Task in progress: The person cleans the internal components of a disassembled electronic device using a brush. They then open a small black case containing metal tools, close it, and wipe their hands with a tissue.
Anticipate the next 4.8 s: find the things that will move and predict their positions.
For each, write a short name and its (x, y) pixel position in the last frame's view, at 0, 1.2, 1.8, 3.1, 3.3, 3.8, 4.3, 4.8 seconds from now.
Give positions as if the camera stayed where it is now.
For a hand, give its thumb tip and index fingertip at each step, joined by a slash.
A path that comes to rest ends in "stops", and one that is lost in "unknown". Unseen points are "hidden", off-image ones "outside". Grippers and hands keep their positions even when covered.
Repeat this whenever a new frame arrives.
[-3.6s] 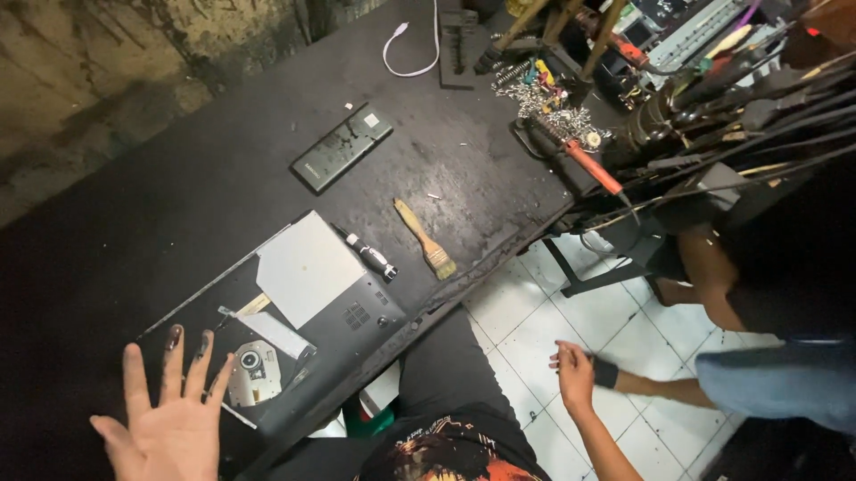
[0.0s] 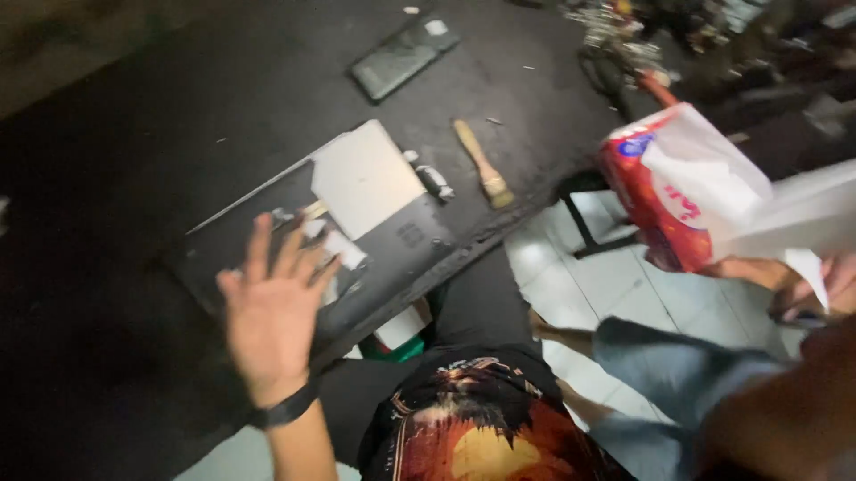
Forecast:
crumpled white tissue: hidden (266, 140) (285, 131) (290, 210) (309, 176) (323, 175) (415, 27) (391, 46)
slim dark rectangular tool case: (404, 57) (404, 57) (404, 57) (404, 57) (404, 57) (404, 57) (404, 57) (418, 44)
left hand: (220, 274)/(265, 216) (213, 287)/(243, 194) (291, 307)/(254, 189) (235, 355)/(150, 227) (295, 357)/(188, 217) (303, 342)/(235, 191) (370, 193)/(365, 165) (400, 94)/(371, 64)

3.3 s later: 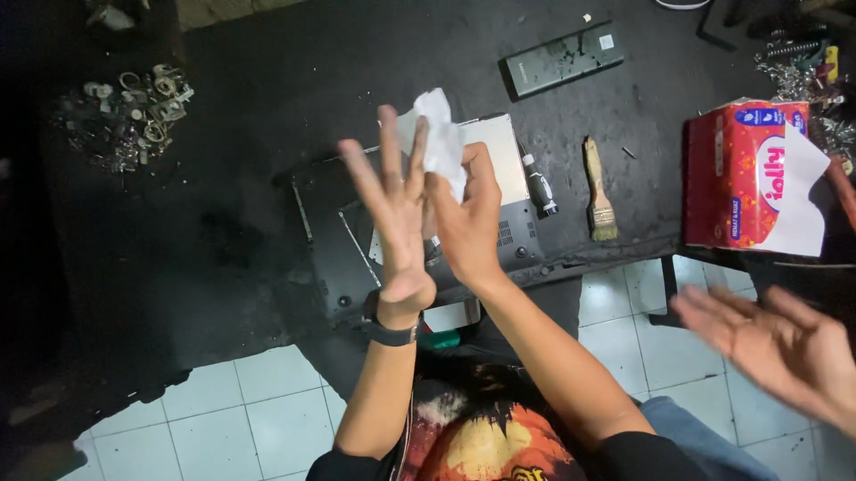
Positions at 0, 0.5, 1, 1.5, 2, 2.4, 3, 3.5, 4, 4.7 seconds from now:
crumpled white tissue: (439, 144) (444, 148) (582, 30) (550, 43) (577, 54) (588, 37) (654, 92) (663, 109) (671, 135) (212, 343)
slim dark rectangular tool case: (563, 59) (563, 59) (563, 59) (575, 51) (560, 60) (553, 64) (562, 60) (564, 56) (571, 57) (554, 86)
left hand: (385, 298)/(341, 147) (392, 289)/(378, 138) (486, 178)/(490, 151) (539, 93)/(522, 56) (542, 96)/(522, 59) (539, 99)/(524, 59) (528, 100)/(515, 60) (526, 97)/(518, 55) (536, 94)/(527, 44) (279, 419)/(275, 413)
right hand: (432, 169)/(442, 166) (455, 158)/(459, 145) (600, 52)/(604, 38) (558, 68)/(549, 59) (580, 77)/(571, 63) (582, 69)/(574, 52) (660, 109)/(654, 65) (673, 125)/(673, 71) (672, 151)/(675, 100) (211, 344)/(231, 264)

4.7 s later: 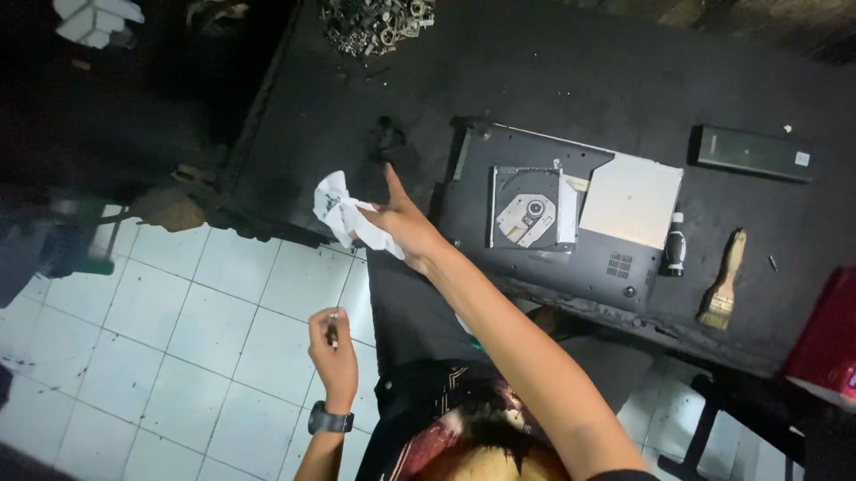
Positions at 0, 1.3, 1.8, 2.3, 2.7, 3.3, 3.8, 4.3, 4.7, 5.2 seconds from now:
crumpled white tissue: (350, 216) (653, 275) (833, 171) (744, 141) (837, 140) (845, 136) outside (821, 137) (829, 139) (763, 154)
slim dark rectangular tool case: (753, 154) (753, 154) (763, 139) (749, 137) (743, 145) (757, 137) (787, 129) (774, 135) (777, 135) (791, 134)
left hand: (344, 318)/(341, 312) (481, 290)/(493, 283) (716, 165)/(725, 119) (720, 168)/(711, 122) (706, 168)/(705, 124) (709, 152)/(712, 118) (700, 162)/(727, 121) (714, 156)/(725, 131) (711, 156)/(724, 124) (714, 155)/(728, 118)
right hand: (358, 212)/(391, 167) (655, 288)/(687, 260) (831, 182)/outside (750, 154)/(760, 147) (848, 139)/outside outside outside (816, 140)/(824, 128) (827, 145)/(838, 133) (768, 160)/(778, 154)

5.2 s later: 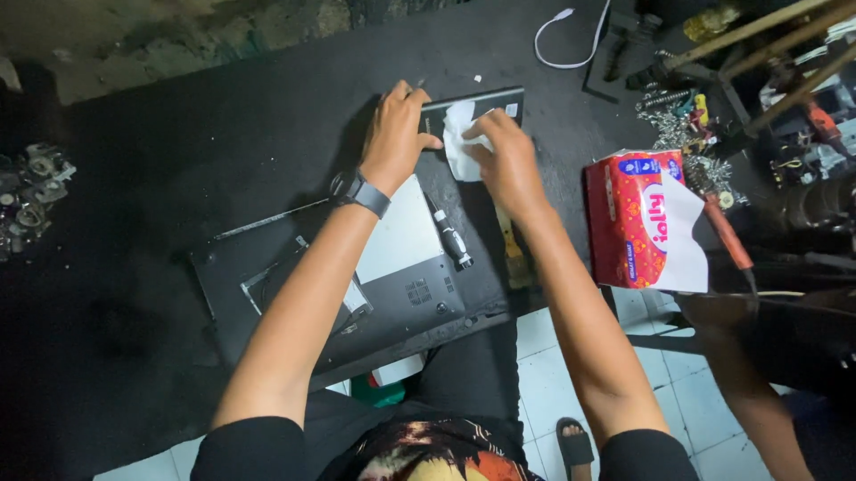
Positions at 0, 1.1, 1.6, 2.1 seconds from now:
crumpled white tissue: (464, 139) (473, 93) (465, 107) (79, 309)
slim dark rectangular tool case: (471, 115) (456, 97) (462, 130) (379, 185)
left hand: (439, 148)/(427, 111) (426, 97)/(411, 112) (454, 146)/(448, 149) (326, 324)/(335, 310)
right hand: (471, 142)/(474, 136) (478, 104)/(481, 98) (482, 116)/(489, 105) (103, 290)/(76, 291)

